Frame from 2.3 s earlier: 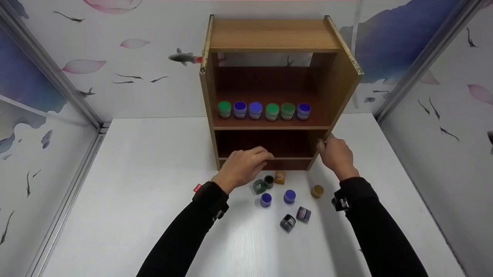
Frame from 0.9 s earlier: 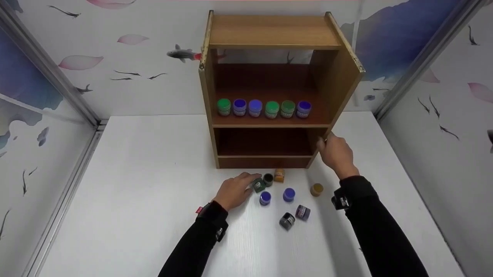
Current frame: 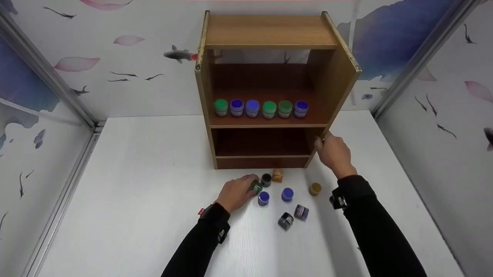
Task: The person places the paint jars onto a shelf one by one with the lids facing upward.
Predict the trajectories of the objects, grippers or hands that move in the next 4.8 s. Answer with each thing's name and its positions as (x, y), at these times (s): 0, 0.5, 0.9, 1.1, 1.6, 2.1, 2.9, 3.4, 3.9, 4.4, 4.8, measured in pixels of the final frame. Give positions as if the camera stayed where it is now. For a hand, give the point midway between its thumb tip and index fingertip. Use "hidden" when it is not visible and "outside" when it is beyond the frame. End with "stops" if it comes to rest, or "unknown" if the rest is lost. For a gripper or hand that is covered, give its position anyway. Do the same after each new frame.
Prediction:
dark green paint jar: (257, 187) (256, 188) (257, 189) (256, 188) (257, 187) (254, 186) (255, 180) (259, 173) (268, 166) (286, 159) (304, 147)
left hand: (261, 186) (260, 188) (260, 189) (260, 189) (263, 186) (262, 185) (262, 179) (266, 172) (277, 166) (294, 157) (312, 147)

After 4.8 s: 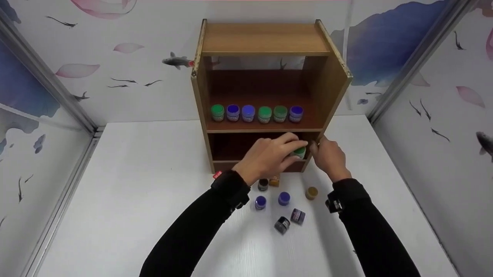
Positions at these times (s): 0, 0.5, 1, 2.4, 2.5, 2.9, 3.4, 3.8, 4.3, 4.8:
dark green paint jar: (299, 152) (311, 131) (314, 118) (313, 114) stops
left hand: (307, 151) (317, 130) (318, 119) (316, 125) (310, 134) (284, 163) (262, 189) (265, 197) (267, 202) (268, 203)

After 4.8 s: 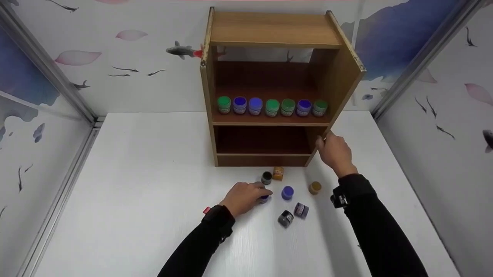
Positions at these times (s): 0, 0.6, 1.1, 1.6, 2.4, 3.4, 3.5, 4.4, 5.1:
dark blue paint jar: (263, 197) (265, 196) (266, 197) (265, 197) (262, 186) (241, 157) (240, 153) hidden hidden
left hand: (272, 197) (273, 197) (273, 197) (271, 197) (268, 184) (247, 155) (246, 151) (234, 145) (229, 147)

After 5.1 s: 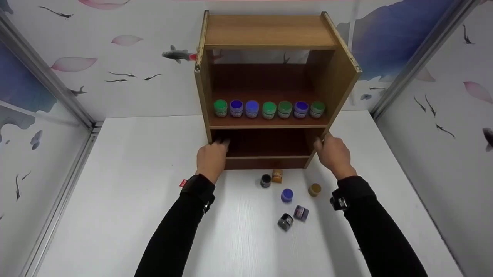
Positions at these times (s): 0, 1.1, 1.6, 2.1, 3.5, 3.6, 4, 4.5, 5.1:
left hand: (227, 150) (237, 146) (250, 158) (258, 174) (272, 179) stops

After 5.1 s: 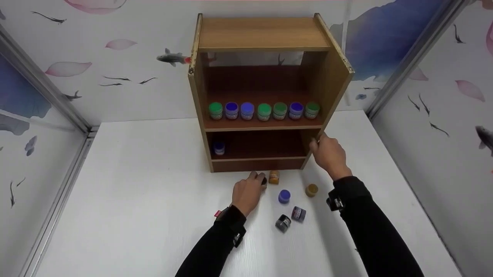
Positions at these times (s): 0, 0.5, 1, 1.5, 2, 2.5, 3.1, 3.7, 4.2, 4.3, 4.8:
black-lidded paint jar: (263, 182) (263, 183) (262, 183) (262, 183) (260, 180) (256, 177) (246, 166) (235, 151) stops
left hand: (268, 181) (269, 181) (268, 181) (267, 180) (264, 177) (262, 173) (252, 162) (240, 149) stops

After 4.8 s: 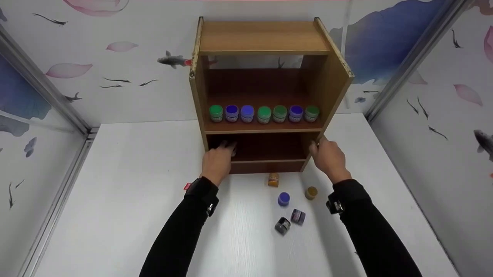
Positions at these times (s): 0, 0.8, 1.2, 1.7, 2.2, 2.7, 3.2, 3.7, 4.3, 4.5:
left hand: (238, 149) (240, 145) (237, 153) (255, 176) (272, 181) (278, 181) (282, 181) (278, 182) (275, 186) (276, 186)

